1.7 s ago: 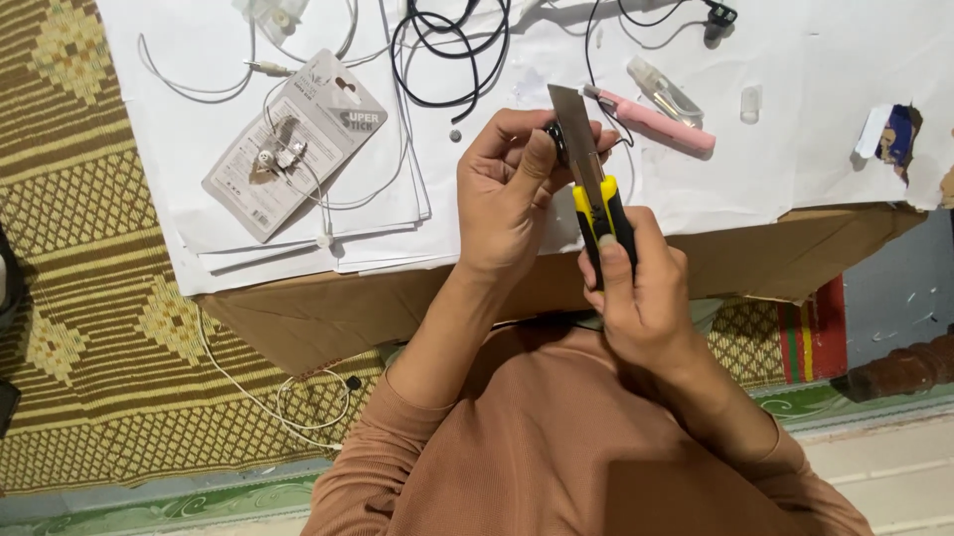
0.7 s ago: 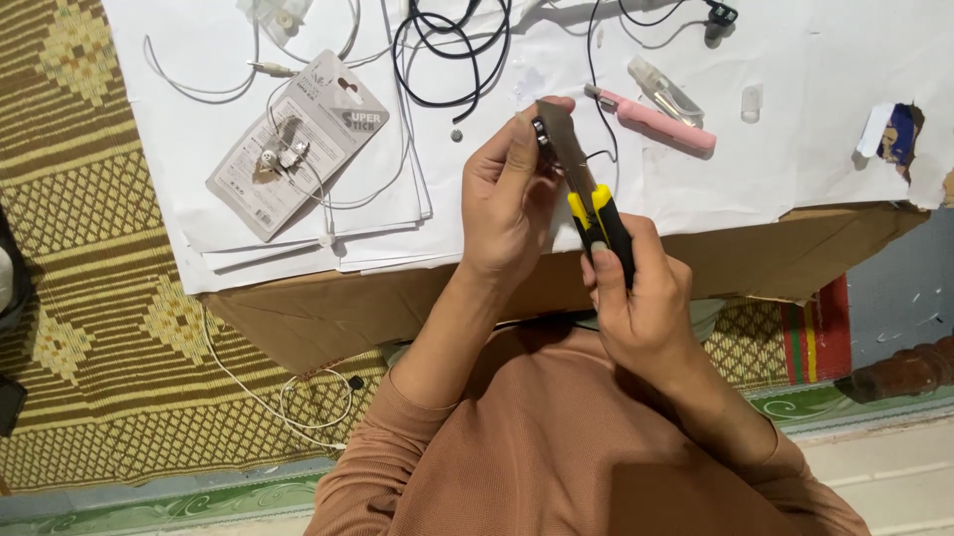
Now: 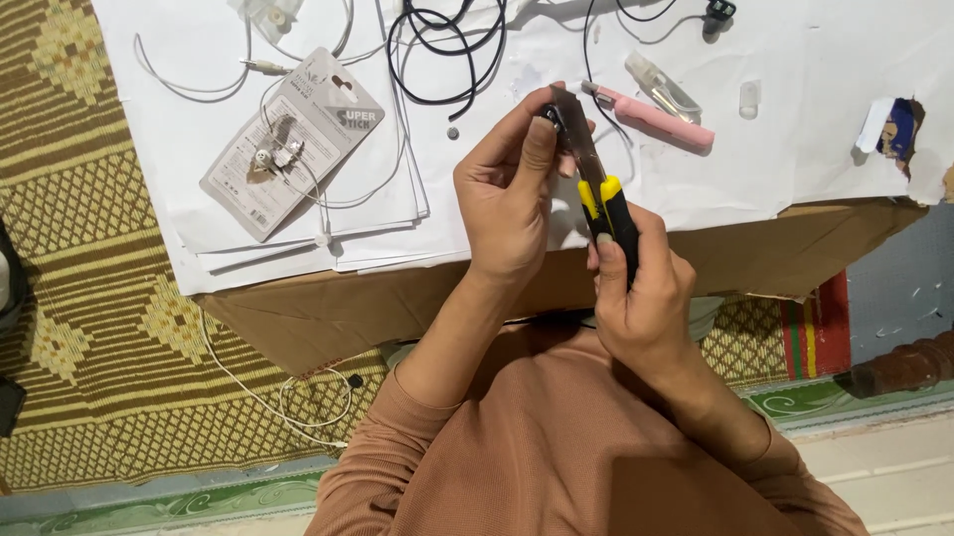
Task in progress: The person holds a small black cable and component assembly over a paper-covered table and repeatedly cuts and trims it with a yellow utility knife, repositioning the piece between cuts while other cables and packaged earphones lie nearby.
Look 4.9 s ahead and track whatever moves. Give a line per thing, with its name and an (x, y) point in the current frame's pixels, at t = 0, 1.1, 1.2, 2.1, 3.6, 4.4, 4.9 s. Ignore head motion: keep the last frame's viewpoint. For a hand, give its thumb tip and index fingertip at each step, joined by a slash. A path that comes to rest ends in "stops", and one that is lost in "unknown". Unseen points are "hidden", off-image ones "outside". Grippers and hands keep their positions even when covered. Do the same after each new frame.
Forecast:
left hand: (548, 135)/(557, 92) (534, 134)/(552, 93) (547, 138)/(553, 95) (554, 142)/(567, 111) (539, 130)/(561, 106) (526, 125)/(554, 96) (519, 121)/(549, 88)
right hand: (602, 237)/(605, 208) (600, 234)/(606, 201) (601, 234)/(613, 198) (603, 237)/(611, 204) (610, 246)/(623, 213) (616, 246)/(620, 214) (623, 253)/(628, 221)

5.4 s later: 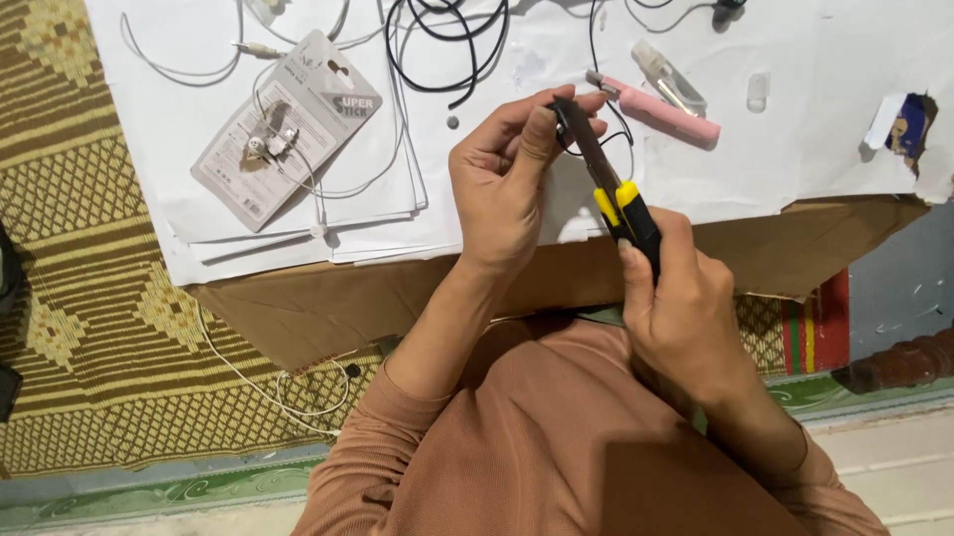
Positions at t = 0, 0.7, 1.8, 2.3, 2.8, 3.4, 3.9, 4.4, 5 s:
yellow and black utility knife: (619, 204) (610, 183) (610, 204) (611, 189) (613, 195) (628, 195) (622, 193) (619, 210) (617, 204)
black wired earphone: (559, 121) (569, 132) (561, 133) (570, 144) (552, 127) (582, 141) (564, 134) (564, 135) (568, 143)
left hand: (550, 126)/(571, 97) (563, 136)/(580, 114) (541, 135)/(570, 123) (553, 140)/(577, 130) (529, 123)/(560, 108) (565, 131)/(586, 136) (545, 130)/(575, 117) (545, 126)/(573, 106) (553, 135)/(577, 123)
right hand: (632, 247)/(637, 213) (619, 229)/(625, 195) (618, 244)/(625, 212) (620, 226)/(625, 204) (618, 233)/(625, 212) (629, 231)/(640, 218) (623, 220)/(627, 227) (619, 249)/(622, 233) (612, 241)/(618, 235)

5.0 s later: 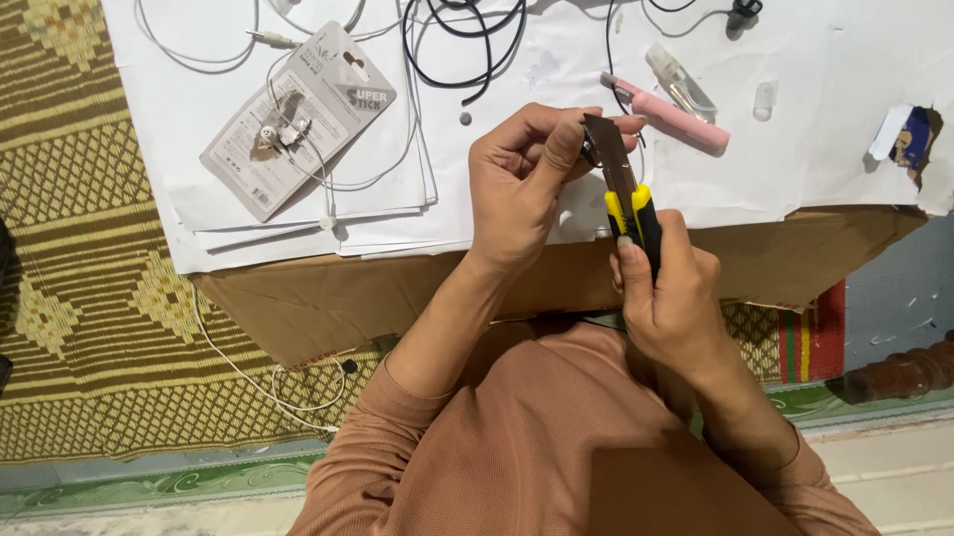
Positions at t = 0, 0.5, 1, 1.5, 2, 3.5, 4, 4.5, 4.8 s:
yellow and black utility knife: (629, 207) (625, 209) (618, 213) (620, 213) (617, 209) (625, 211) (611, 213) (613, 217) (633, 205)
black wired earphone: (587, 144) (582, 151) (576, 151) (580, 153) (578, 153) (586, 165) (566, 157) (568, 165) (587, 161)
left hand: (573, 136)/(596, 124) (568, 145)/(588, 134) (557, 148)/(571, 131) (568, 132)/(573, 149) (565, 133)/(571, 147) (577, 140)/(583, 156) (540, 127)/(561, 148) (543, 140)/(562, 149) (587, 161)/(581, 140)
right hand: (623, 243)/(629, 237) (623, 243)/(621, 245) (627, 241)/(608, 272) (624, 241)/(606, 272) (617, 242)/(609, 250) (630, 237)/(613, 271) (616, 243)/(604, 268) (633, 243)/(603, 273) (653, 230)/(614, 246)

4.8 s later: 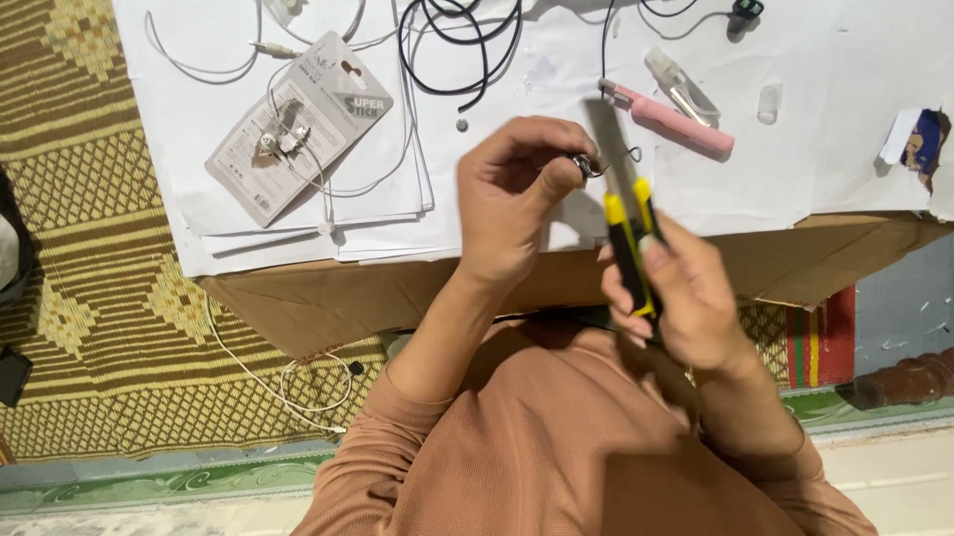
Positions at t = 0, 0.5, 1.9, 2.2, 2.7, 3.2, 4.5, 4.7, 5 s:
yellow and black utility knife: (630, 208) (681, 44) outside outside outside outside (704, 166) (684, 177) (670, 173)
black wired earphone: (583, 165) (609, 144) (570, 34) (579, 54) (574, 74) (573, 88) (548, 92) stops
left hand: (583, 165)/(577, 143) (599, 176)/(599, 137) (558, 79)/outside (570, 77)/(570, 27) (570, 76)/(566, 36) (576, 92)/(568, 64) (565, 125)/(556, 78) (569, 118)/(565, 79) (555, 113)/(573, 73)
right hand: (651, 234)/(612, 249) (632, 144)/(632, 114) (580, 35)/outside (600, 58)/(593, 32) (592, 54)/(580, 51) (593, 66)/(579, 72) (685, 210)/(682, 178) (670, 216)/(685, 161) (672, 214)/(690, 160)

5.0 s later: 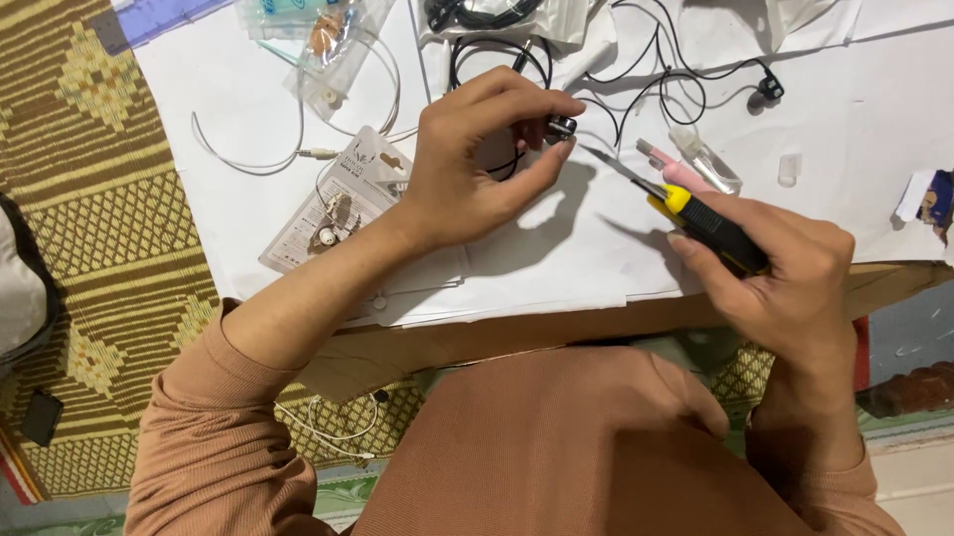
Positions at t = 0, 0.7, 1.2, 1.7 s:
yellow and black utility knife: (674, 203) (671, 198) (624, 78) (606, 73)
black wired earphone: (560, 128) (555, 149) stops
left hand: (563, 149)/(581, 113) (581, 168)/(570, 135) (572, 155)/(552, 144) (576, 163)/(560, 147)
right hand: (676, 242)/(693, 191) (675, 234)/(691, 187) (575, 165)/(600, 106) (570, 167)/(592, 102)

